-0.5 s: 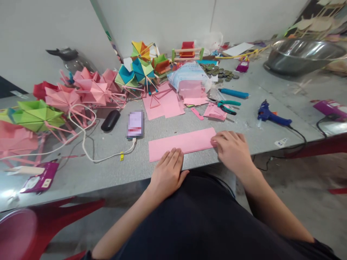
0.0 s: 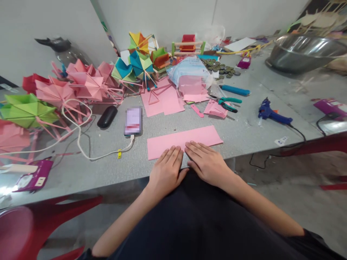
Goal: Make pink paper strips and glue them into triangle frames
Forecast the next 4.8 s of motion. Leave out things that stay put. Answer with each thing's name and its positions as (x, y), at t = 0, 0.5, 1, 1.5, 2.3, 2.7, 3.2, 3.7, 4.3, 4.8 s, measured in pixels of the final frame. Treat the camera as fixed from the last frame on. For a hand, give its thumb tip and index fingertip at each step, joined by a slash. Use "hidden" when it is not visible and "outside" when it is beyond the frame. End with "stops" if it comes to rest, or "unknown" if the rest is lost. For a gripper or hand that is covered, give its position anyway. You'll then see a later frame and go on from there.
left hand: (186, 168)/(182, 151) (183, 169)/(177, 150) (172, 171)/(163, 152) (168, 157)/(170, 156) (173, 152)/(170, 155) (168, 150)/(165, 154) (154, 151)/(150, 158) (165, 160)/(172, 152) (184, 169)/(174, 150) (179, 171)/(170, 153)
right hand: (189, 162)/(181, 150) (194, 164)/(196, 146) (205, 158)/(209, 145) (210, 150)/(210, 149) (188, 149)/(189, 152) (197, 144)/(195, 148) (217, 138)/(214, 142) (216, 141)/(209, 144) (181, 169)/(177, 151) (205, 159)/(205, 140)

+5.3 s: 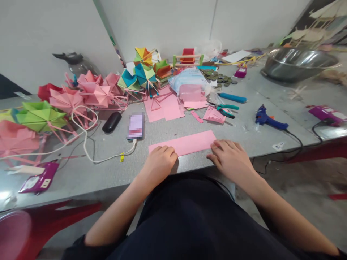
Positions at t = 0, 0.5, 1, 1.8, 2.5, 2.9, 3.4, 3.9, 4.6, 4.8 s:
left hand: (170, 158)/(173, 160) (172, 156)/(172, 158) (165, 153)/(163, 156) (163, 162)/(171, 155) (182, 172)/(177, 152) (184, 175)/(174, 154) (157, 161)/(161, 160) (173, 155)/(171, 156) (176, 155)/(175, 157) (176, 155)/(174, 158)
right hand: (208, 153)/(210, 148) (190, 152)/(192, 155) (195, 145)/(197, 148) (212, 140)/(210, 141) (178, 173)/(176, 154) (194, 164)/(194, 148) (213, 146)/(214, 146) (207, 146)/(210, 146) (188, 154)/(189, 157) (187, 153)/(189, 156)

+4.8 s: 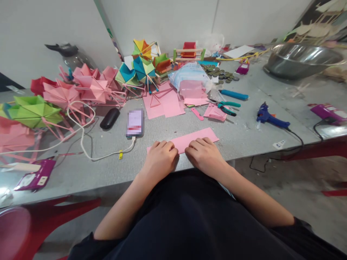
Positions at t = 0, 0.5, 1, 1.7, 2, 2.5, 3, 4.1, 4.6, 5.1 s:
left hand: (176, 153)/(174, 155) (174, 152)/(173, 154) (163, 151)/(162, 153) (171, 159)/(178, 151) (189, 173)/(180, 149) (185, 170)/(180, 150) (162, 165)/(158, 156) (169, 154)/(166, 157) (172, 149)/(170, 151) (160, 149)/(158, 154)
right hand: (187, 151)/(189, 154) (186, 149)/(188, 152) (195, 143)/(196, 146) (201, 141)/(207, 145) (202, 141)/(206, 145) (183, 174)/(182, 152) (212, 156)/(211, 143) (191, 150)/(191, 154) (194, 145)/(195, 148) (207, 141)/(208, 145)

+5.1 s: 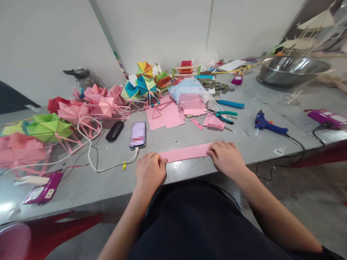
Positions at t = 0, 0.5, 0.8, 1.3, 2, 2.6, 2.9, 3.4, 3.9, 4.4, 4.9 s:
left hand: (163, 159)/(161, 164) (156, 162)/(160, 161) (179, 173)/(180, 159) (181, 182)/(181, 159) (161, 175)/(160, 165) (164, 163)/(166, 164) (165, 165)/(165, 166) (165, 165)/(160, 166) (163, 162)/(160, 166) (154, 160)/(151, 167) (167, 167)/(172, 164)
right hand: (208, 150)/(210, 153) (215, 149)/(215, 151) (216, 149)/(214, 152) (177, 183)/(176, 164) (214, 164)/(212, 155) (202, 158)/(203, 160) (200, 156)/(204, 161) (201, 156)/(205, 161) (201, 152)/(207, 154) (205, 150)/(214, 154) (205, 150)/(214, 154)

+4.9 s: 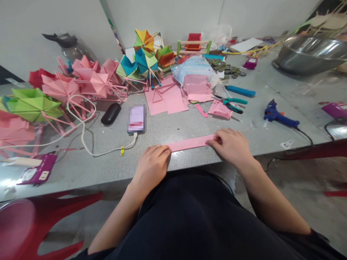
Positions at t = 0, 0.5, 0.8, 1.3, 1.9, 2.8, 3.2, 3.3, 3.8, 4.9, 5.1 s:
left hand: (167, 155)/(172, 152) (187, 169)/(177, 149) (186, 169)/(179, 149) (186, 169)/(179, 149) (168, 154)/(170, 154) (165, 148)/(164, 152) (163, 151)/(162, 153) (171, 154)/(167, 150) (192, 172)/(177, 146) (170, 149)/(172, 152) (170, 145)/(171, 149)
right hand: (207, 139)/(216, 144) (220, 136)/(225, 138) (188, 163)/(186, 152) (197, 167)/(197, 144) (208, 147)/(208, 147) (210, 138)/(213, 141) (216, 138)/(215, 142) (216, 139)/(215, 142) (193, 157)/(183, 147) (206, 144)/(208, 147) (206, 142)/(208, 145)

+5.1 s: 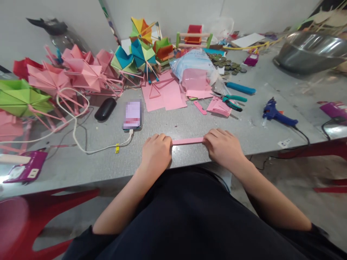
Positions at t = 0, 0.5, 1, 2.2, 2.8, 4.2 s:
pink folded paper strip: (186, 142) (184, 141) (186, 141) (160, 169) (152, 155) (170, 139)
left hand: (167, 143)/(168, 147) (172, 148)/(174, 144) (185, 156)/(177, 142) (192, 147)/(188, 150) (175, 124)/(173, 132) (181, 130)/(174, 137)
right hand: (204, 140)/(205, 143) (204, 144)/(199, 143) (192, 150)/(187, 143) (195, 136)/(194, 140) (166, 114)/(176, 122) (167, 123)/(178, 128)

